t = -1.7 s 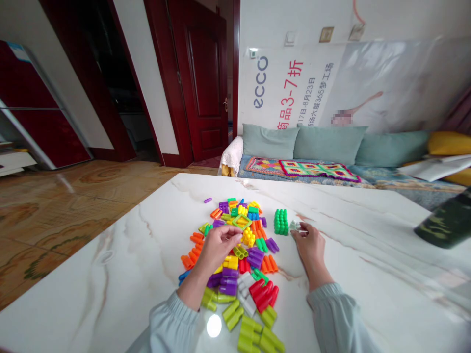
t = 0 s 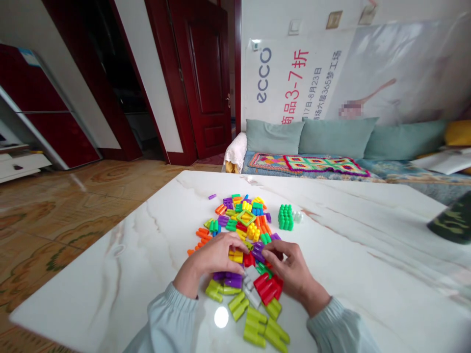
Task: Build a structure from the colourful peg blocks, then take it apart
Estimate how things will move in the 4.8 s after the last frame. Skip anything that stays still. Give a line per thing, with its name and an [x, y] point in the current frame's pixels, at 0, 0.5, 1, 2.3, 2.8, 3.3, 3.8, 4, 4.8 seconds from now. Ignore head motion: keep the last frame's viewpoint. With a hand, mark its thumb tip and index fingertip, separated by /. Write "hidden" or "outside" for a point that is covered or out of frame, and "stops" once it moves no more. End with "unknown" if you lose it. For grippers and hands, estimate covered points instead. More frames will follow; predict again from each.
white peg block: [251, 277] [252, 271] [255, 244] [306, 224] [302, 221] stops
white peg block: [253, 296] [253, 296] [253, 296] [253, 296] [253, 296] [253, 296] [253, 296] [253, 296] [257, 240]
left hand: [245, 276]/[250, 256] [250, 277]/[262, 269] [254, 246]/[261, 241] [253, 240]/[260, 235] [255, 241]/[261, 241] [255, 242]/[260, 242] [253, 239]/[259, 240] [250, 236]/[254, 236] [250, 234]/[255, 231]
right hand: [263, 249]/[263, 255] [264, 248]/[262, 255] [262, 247]/[261, 230] [310, 228]/[310, 226] [305, 225]/[303, 221] [303, 224]/[303, 221] [300, 221]/[301, 218] [267, 249]/[266, 248] [258, 246]/[257, 236]

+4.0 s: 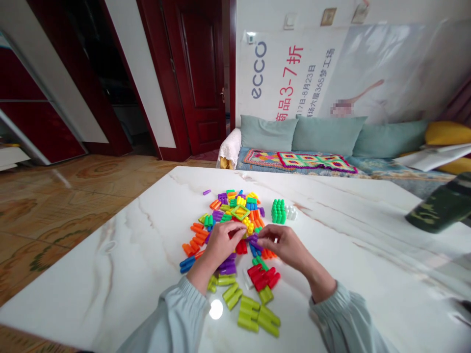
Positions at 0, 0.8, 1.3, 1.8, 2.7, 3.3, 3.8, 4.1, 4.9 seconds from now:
white peg block: [246, 280] [252, 232] [254, 229] [279, 219] [293, 216] stops
lime green peg block: hidden hidden hidden hidden hidden [240, 234] [245, 232] [248, 235] [252, 235]
left hand: [245, 230]/[249, 230] [245, 227]/[249, 225] [252, 236]/[252, 228] [251, 236]/[251, 232] [251, 235]/[253, 236] [241, 240]/[241, 228] [241, 230]/[245, 226] [246, 228]/[247, 226] [252, 239]/[253, 230]
right hand: [261, 241]/[260, 241] [253, 239]/[251, 229] [257, 234]/[256, 228] [282, 223]/[283, 218] [295, 219]/[295, 218] [256, 233]/[255, 227] [252, 238]/[252, 222] [253, 236]/[250, 227] [255, 240]/[252, 231]

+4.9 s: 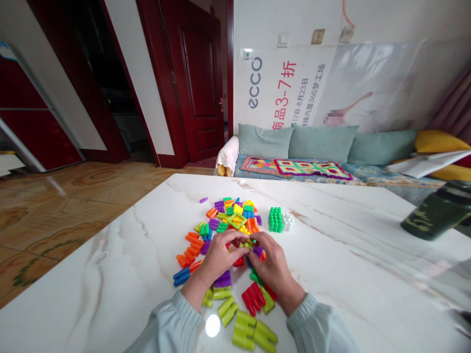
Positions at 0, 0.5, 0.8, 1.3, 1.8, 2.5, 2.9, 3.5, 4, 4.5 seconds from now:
lime green peg block: [248, 244] [279, 233] stops
lime green peg block pair: [244, 330] [244, 330] [244, 330] [244, 330] [244, 330] [244, 330] [237, 288] [230, 244] [238, 250] [253, 237]
lime green peg block: [266, 337] [266, 337] [266, 337] [266, 337] [266, 337] [266, 337] [269, 328] [231, 227] [240, 232] [237, 231]
left hand: [248, 248]/[249, 239] [244, 243]/[246, 233] [244, 243]/[246, 235] [239, 239]/[243, 235] [227, 229]/[229, 226] [253, 350]/[257, 313] [271, 345]/[268, 317] [226, 217]/[236, 223] [223, 221]/[244, 220] [226, 223]/[237, 216]
right hand: [251, 249]/[247, 240] [276, 233]/[283, 230] [276, 234]/[281, 230] [276, 232]/[281, 229] [277, 230]/[279, 229] [260, 242]/[258, 246] [257, 242]/[255, 248] [251, 245]/[249, 241] [244, 252]/[243, 238] [259, 238]/[263, 232]

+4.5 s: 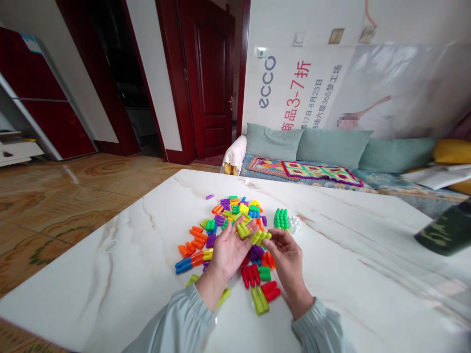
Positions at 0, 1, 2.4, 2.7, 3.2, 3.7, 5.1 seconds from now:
lime green peg block pair: [259, 237] [284, 238] stops
lime green peg block: [243, 229] [248, 229] [263, 241] [264, 242] [266, 241] [264, 244] [298, 225]
lime green peg block: [224, 295] [224, 295] [224, 295] [224, 295] [224, 295] [222, 300] [230, 250]
lime green peg block: [193, 281] [193, 281] [193, 281] [193, 281] hidden hidden [231, 234]
lime green peg block: [226, 289] [226, 289] [226, 289] [226, 289] hidden hidden [239, 229]
left hand: [233, 221]/[243, 215] [249, 231]/[247, 225] [262, 239]/[259, 237] [238, 248]/[242, 243] [228, 301]/[219, 263] [217, 280]/[222, 268] [234, 226]/[237, 215]
right hand: [265, 239]/[269, 232] [290, 237]/[289, 235] [258, 248]/[257, 240] [262, 245]/[260, 241] [263, 243]/[262, 240] [259, 246]/[258, 243] [296, 228]/[299, 221]

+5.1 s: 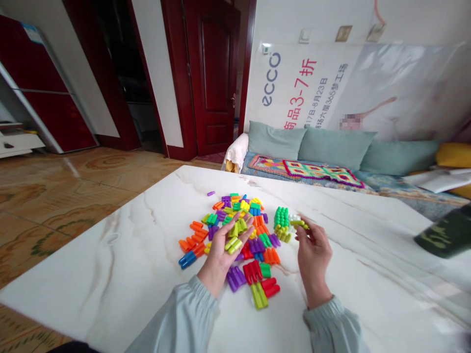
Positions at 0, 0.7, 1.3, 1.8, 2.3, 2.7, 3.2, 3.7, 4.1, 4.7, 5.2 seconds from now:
lime green peg block: [299, 224] [281, 245] [284, 244] [286, 242] [284, 239] stops
lime green peg block: [233, 245] [231, 249] [231, 249] [230, 249] [230, 250] [231, 250] [235, 250] [243, 252] [305, 238] [292, 242] [296, 239]
lime green peg block: [233, 230] [231, 232] [230, 233] [230, 233] [230, 233] [231, 233] [234, 232] [245, 238] [257, 243] [264, 250] [261, 249]
lime green peg block: [241, 226] [238, 228] [237, 228] [237, 228] [237, 227] [238, 228] [241, 230] [251, 234] [262, 244] [270, 250] [266, 250]
left hand: [234, 222]/[238, 212] [236, 224]/[237, 212] [234, 222]/[234, 214] [234, 222]/[234, 213] [235, 222]/[234, 214] [235, 223]/[235, 214] [236, 222]/[237, 216] [249, 230]/[250, 221] [268, 243]/[269, 236] [277, 252]/[280, 244] [274, 252]/[277, 244]
right hand: [297, 227]/[300, 220] [283, 242]/[283, 244] unknown

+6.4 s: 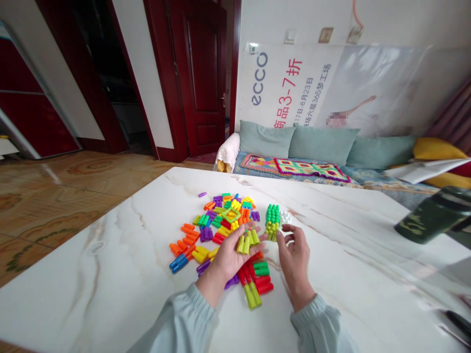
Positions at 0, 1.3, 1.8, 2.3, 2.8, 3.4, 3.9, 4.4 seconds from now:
lime green peg block: [244, 243] [294, 224] [265, 246] [267, 245] [268, 238] stops
lime green peg block: [252, 236] [235, 240] [233, 238] [238, 232] stops
left hand: [246, 227]/[254, 223] [242, 229]/[243, 217] [239, 224]/[241, 224] [248, 234]/[246, 222] [245, 237]/[246, 223] [247, 237]/[247, 225] [246, 236]/[247, 223] [242, 234]/[247, 221]
right hand: [278, 233]/[280, 230] [294, 227]/[291, 223] [273, 240]/[268, 239] [271, 247]/[266, 244] [270, 241]/[264, 231] [272, 243]/[267, 229] [273, 241]/[270, 232] [273, 239]/[267, 235]

